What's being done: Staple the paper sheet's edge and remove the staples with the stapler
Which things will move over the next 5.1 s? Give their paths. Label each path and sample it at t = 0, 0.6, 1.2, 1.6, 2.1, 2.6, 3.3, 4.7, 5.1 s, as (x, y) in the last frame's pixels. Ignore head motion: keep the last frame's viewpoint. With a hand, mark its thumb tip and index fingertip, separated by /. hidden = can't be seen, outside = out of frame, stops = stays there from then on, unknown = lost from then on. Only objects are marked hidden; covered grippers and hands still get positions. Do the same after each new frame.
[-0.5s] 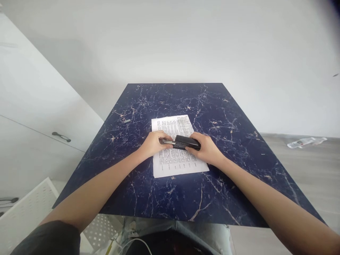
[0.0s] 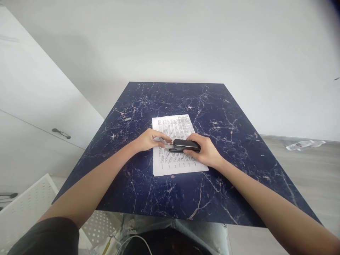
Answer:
black stapler: (185, 147) (181, 154) (197, 133) (213, 127) (207, 132) (206, 135) (202, 137) (199, 136) (199, 136)
printed paper sheets: (177, 145) (177, 145) (177, 145) (176, 143) (172, 138) (174, 136) (175, 137) (179, 141) (178, 141)
left hand: (166, 145)/(172, 140) (172, 150)/(176, 148) (164, 132)/(164, 130) (161, 135)/(160, 127) (152, 125)/(159, 123) (152, 124)/(158, 122) (154, 125)/(159, 123) (157, 129)/(163, 127) (156, 128)/(162, 126)
right hand: (186, 149)/(188, 147) (182, 157)/(183, 153) (200, 134)/(199, 126) (214, 127)/(212, 120) (207, 134)/(202, 127) (206, 136)/(200, 130) (204, 127)/(200, 135) (201, 127)/(206, 139) (203, 126)/(207, 138)

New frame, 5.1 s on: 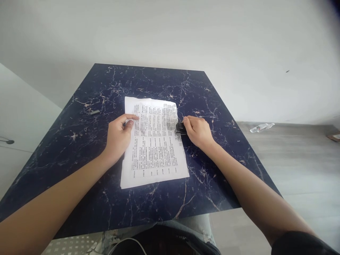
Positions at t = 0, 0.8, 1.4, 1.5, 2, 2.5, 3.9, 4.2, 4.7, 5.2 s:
black stapler: (181, 128) (188, 127) (194, 125) (194, 127) (195, 127) (189, 132) (186, 132) stops
printed paper sheets: (154, 141) (153, 140) (156, 136) (157, 135) (155, 135) (154, 140) (153, 143) stops
left hand: (132, 123)/(139, 120) (132, 123)/(138, 120) (132, 120)/(136, 120) (132, 120)/(136, 119) (132, 120)/(136, 119) (134, 123)/(140, 121) (137, 127)/(143, 123) stops
right hand: (185, 117)/(190, 130) (196, 111)/(192, 125) (198, 114)/(206, 126) (197, 114)/(204, 127) (201, 112)/(208, 127) (192, 117)/(199, 131) (186, 117)/(187, 131) stops

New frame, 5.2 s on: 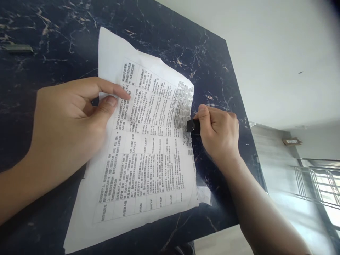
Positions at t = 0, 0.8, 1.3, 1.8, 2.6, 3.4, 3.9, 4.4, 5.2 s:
black stapler: (193, 127) (194, 125) (204, 119) (207, 118) (170, 120) (161, 127) (166, 127) (162, 126) (160, 115)
printed paper sheets: (142, 141) (145, 140) (149, 144) (155, 150) (162, 141) stops
left hand: (118, 102)/(129, 98) (115, 101)/(129, 99) (118, 104)/(130, 102) (144, 141)/(159, 132) (149, 152)/(155, 122) (148, 147)/(150, 119) (148, 142)/(153, 110) (115, 91)/(146, 99) (133, 100)/(147, 99)
right hand: (201, 104)/(197, 124) (200, 103)/(196, 126) (228, 93)/(215, 116) (230, 100)/(232, 122) (178, 130)/(178, 107) (165, 136)/(157, 123) (205, 99)/(177, 119) (202, 104)/(183, 118) (178, 134)/(157, 132)

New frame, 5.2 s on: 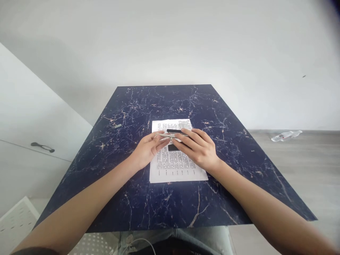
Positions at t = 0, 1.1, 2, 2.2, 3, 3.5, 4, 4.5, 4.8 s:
black stapler: (174, 139) (175, 142) (181, 145) stops
strip of staples: hidden (165, 142) (206, 117) stops
strip of staples: (117, 126) (117, 126) (125, 129) (126, 125) (164, 142) (166, 145) stops
left hand: (161, 134)/(166, 133) (172, 153)/(170, 143) (122, 131)/(124, 130) (127, 127)/(129, 126) (163, 142)/(167, 142) (163, 145)/(167, 146) stops
right hand: (182, 145)/(171, 144) (175, 156)/(164, 154) (208, 123)/(207, 120) (208, 122)/(207, 116) (181, 149)/(179, 144) stops

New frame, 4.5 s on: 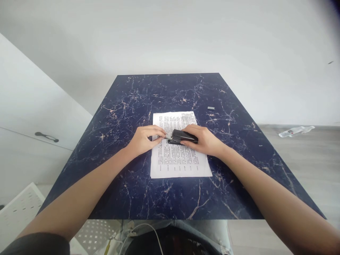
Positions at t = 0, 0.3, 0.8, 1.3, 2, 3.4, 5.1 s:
black stapler: (183, 137) (183, 138) (183, 137) (184, 138) (181, 145) (214, 123) (208, 135)
left hand: (164, 137)/(168, 138) (164, 137)/(167, 138) (164, 138)/(167, 139) (158, 139)/(165, 135) (166, 142)/(170, 139) (159, 132)/(163, 131) (165, 139)/(166, 130)
right hand: (182, 142)/(181, 137) (182, 143)/(181, 137) (182, 142)/(181, 137) (184, 145)/(182, 137) (181, 147)/(179, 142) (208, 120)/(211, 119) (204, 120)/(210, 132)

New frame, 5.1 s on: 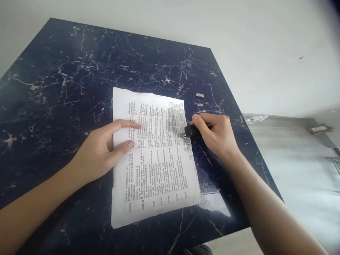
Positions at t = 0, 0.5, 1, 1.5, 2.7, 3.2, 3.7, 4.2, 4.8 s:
black stapler: (193, 131) (188, 132) (186, 131) (184, 132) (161, 146) (175, 142) (198, 149) stops
printed paper sheets: (153, 152) (155, 151) (156, 152) (156, 152) (159, 160) (172, 153) (189, 161) stops
left hand: (135, 145)/(138, 129) (137, 147)/(141, 132) (136, 147)/(140, 132) (137, 148)/(140, 132) (137, 145)/(140, 130) (133, 137)/(130, 120) (90, 106)/(98, 106) outside outside
right hand: (194, 116)/(199, 133) (194, 117)/(187, 129) (195, 116)/(186, 127) (193, 117)/(187, 128) (175, 128)/(177, 146) (177, 157)/(178, 151) (191, 112)/(191, 93) (101, 111)/(116, 89) (69, 137)/(55, 125)

